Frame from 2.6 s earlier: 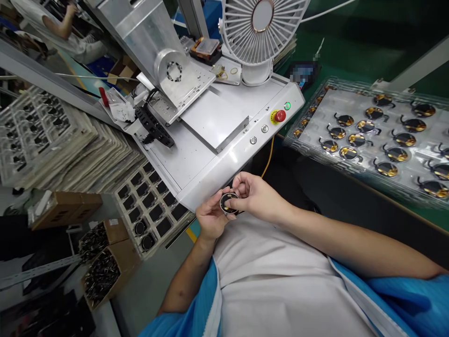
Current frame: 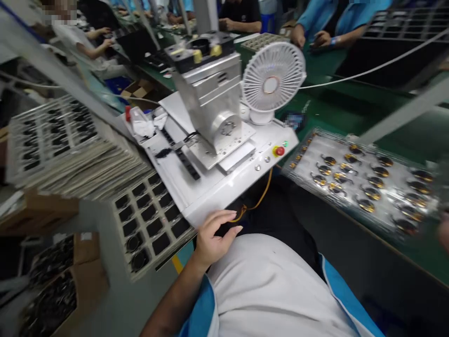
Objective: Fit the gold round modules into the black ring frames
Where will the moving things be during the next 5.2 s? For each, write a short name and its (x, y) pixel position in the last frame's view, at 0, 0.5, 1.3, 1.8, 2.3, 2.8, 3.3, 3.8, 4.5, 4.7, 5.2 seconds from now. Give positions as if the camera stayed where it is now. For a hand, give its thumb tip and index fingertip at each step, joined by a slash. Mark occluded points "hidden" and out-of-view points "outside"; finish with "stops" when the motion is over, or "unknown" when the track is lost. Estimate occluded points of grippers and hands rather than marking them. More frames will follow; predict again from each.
black ring frame: (200, 43) (200, 43) (197, 41) (261, 22) (278, 132) (284, 169) (287, 171) (251, 214) (246, 220) (258, 231) (239, 236)
gold round module: (329, 160) (329, 160) (329, 160) (329, 160) (329, 160) (329, 160) (329, 160) (329, 160) (326, 156) (277, 187) (246, 210)
black ring frame: (133, 243) (137, 245) (144, 168) (203, 46) (199, 47) (199, 47) (199, 47) hidden hidden hidden hidden
left hand: (237, 227)/(237, 218) (148, 242)/(141, 236) (145, 191)/(145, 186) (205, 46)/(206, 61) (227, 135)/(212, 91) (237, 232)/(237, 224) (246, 232)/(244, 222) (254, 222)/(247, 203) (251, 229)/(245, 210) (264, 249)/(256, 208) (241, 256)/(239, 206)

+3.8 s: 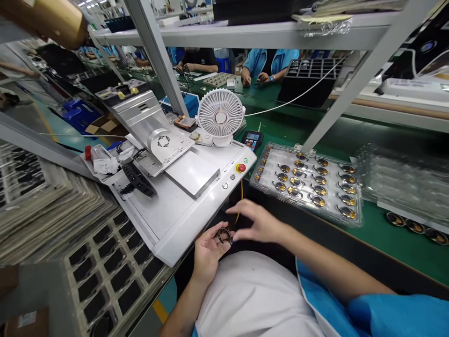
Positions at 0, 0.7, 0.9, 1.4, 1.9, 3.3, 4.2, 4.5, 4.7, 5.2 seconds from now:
black ring frame: (224, 236) (221, 243) (232, 252) (213, 263) (206, 253) (222, 254) (208, 264) (207, 264) (207, 263) (210, 262)
gold round module: (284, 168) (279, 168) (242, 204) (215, 234) (206, 224) (223, 220) (233, 229) stops
left hand: (227, 244)/(221, 225) (227, 252)/(220, 232) (239, 271)/(227, 228) (214, 286)/(211, 230) (204, 268)/(204, 226) (231, 271)/(216, 236) (214, 287)/(200, 249) (210, 290)/(198, 247) (211, 289)/(199, 247) (219, 287)/(200, 248)
right hand: (235, 232)/(231, 210) (274, 169)/(275, 165) (245, 202)/(245, 189) (221, 228)/(213, 234) (213, 169)/(220, 167) (219, 224)/(228, 222) (230, 230)/(238, 229) (229, 232)/(237, 232) (228, 233)/(236, 232) (228, 238)/(236, 234)

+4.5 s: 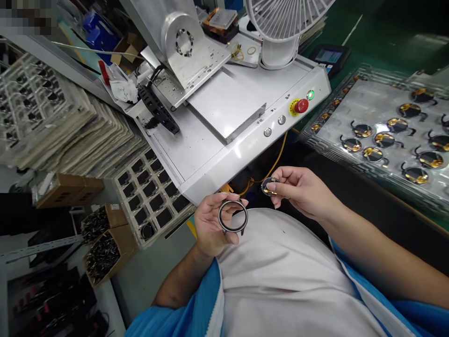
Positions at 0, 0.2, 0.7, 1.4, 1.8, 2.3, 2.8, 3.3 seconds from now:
black ring frame: (233, 216) (234, 216) (238, 215) (241, 211) (242, 212) (239, 207) (236, 199) (229, 194)
gold round module: (269, 186) (269, 187) (269, 190) (242, 212) (242, 213) (240, 208) (237, 200) (229, 194)
left hand: (236, 243)/(224, 196) (237, 243)/(225, 196) (245, 242)/(227, 198) (252, 231)/(232, 199) (252, 229)/(230, 199) (248, 226)/(228, 195) (244, 212)/(226, 188) (242, 206)/(218, 175)
right hand: (265, 188)/(273, 189) (264, 189)/(272, 189) (264, 194)/(271, 192) (240, 218)/(252, 203) (240, 217)/(251, 201) (232, 212)/(246, 199) (227, 203)/(244, 197) (256, 95)/(270, 101)

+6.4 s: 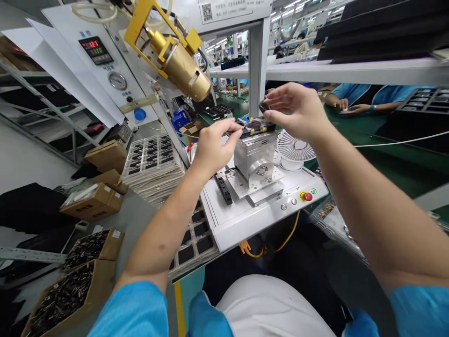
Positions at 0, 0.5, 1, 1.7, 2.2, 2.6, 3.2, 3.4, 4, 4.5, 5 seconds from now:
black ring frame: (265, 107) (333, 187) (325, 207) (313, 213) (278, 247) (271, 250) (273, 252) (274, 252) (290, 268) (266, 266) (260, 255)
gold round module: (363, 225) (363, 225) (363, 225) (363, 225) (363, 225) (361, 223) (369, 230) (367, 232) (292, 232) (271, 241) (266, 227)
black ring frame: (239, 126) (253, 122) (248, 122) (243, 122) hidden hidden hidden hidden hidden hidden hidden
left hand: (238, 135)/(241, 135) (262, 139)/(256, 131) (270, 158)/(260, 133) (277, 267)/(277, 252) (279, 253)/(276, 236) (273, 257)/(270, 239) (278, 261)/(273, 244) (278, 261)/(273, 243) (293, 289)/(287, 239) (267, 281)/(271, 242) (262, 267)/(258, 228)
right hand: (258, 118)/(263, 104) (333, 190)/(340, 185) (320, 202)/(322, 195) (304, 217)/(306, 198) (288, 257)/(287, 228) (369, 227)/(366, 223) (368, 229)/(369, 222) (365, 235)/(369, 234) (290, 237)/(295, 243) (281, 242)/(272, 245) (278, 185)/(286, 186)

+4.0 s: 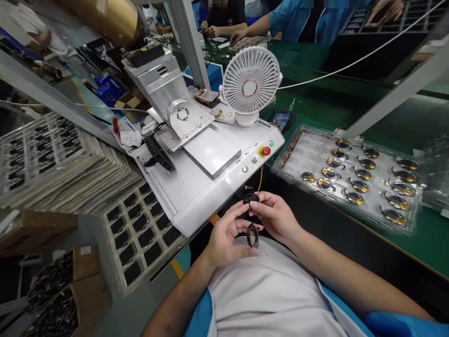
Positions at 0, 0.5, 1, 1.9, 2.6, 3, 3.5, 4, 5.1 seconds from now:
black ring frame: (253, 236) (230, 243) (223, 234) (243, 240) (224, 244) (225, 246) (224, 244) (223, 242) (222, 241)
gold round module: (250, 198) (229, 216) (221, 205) (234, 203) (241, 213) (240, 217) (242, 212) stops
left hand: (258, 255)/(248, 206) (232, 261)/(234, 214) (224, 249)/(219, 204) (251, 252)/(236, 211) (231, 275)/(217, 225) (235, 277)/(217, 230) (236, 272)/(216, 230) (234, 268)/(214, 229) (235, 265)/(213, 230)
right hand: (250, 204)/(256, 207) (243, 212)/(234, 218) (233, 149)/(241, 148) (231, 208)/(232, 202) (243, 215)/(248, 212) (243, 220)/(249, 219) (245, 213)/(249, 214) stops

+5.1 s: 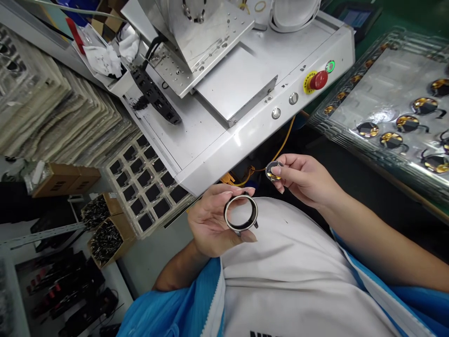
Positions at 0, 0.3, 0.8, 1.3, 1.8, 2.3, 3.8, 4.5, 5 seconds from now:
black ring frame: (241, 213) (240, 211) (240, 206) (241, 210) (245, 221) (246, 227) (250, 200) stops
gold round module: (274, 170) (273, 171) (271, 172) (270, 172) (271, 172) (271, 172) (251, 201) stops
left hand: (258, 242)/(228, 198) (258, 242)/(229, 195) (260, 241)/(232, 191) (259, 243)/(233, 193) (267, 279)/(237, 203) (268, 291)/(239, 208) (263, 225)/(242, 190) (262, 227)/(241, 188) (259, 220)/(238, 185)
right hand: (269, 170)/(277, 174) (267, 170)/(277, 174) (265, 172)/(276, 176) (266, 173)/(274, 176) (266, 173)/(274, 175) (265, 173)/(275, 176) (248, 209)/(262, 193) (250, 206)/(259, 187) (244, 202)/(258, 185)

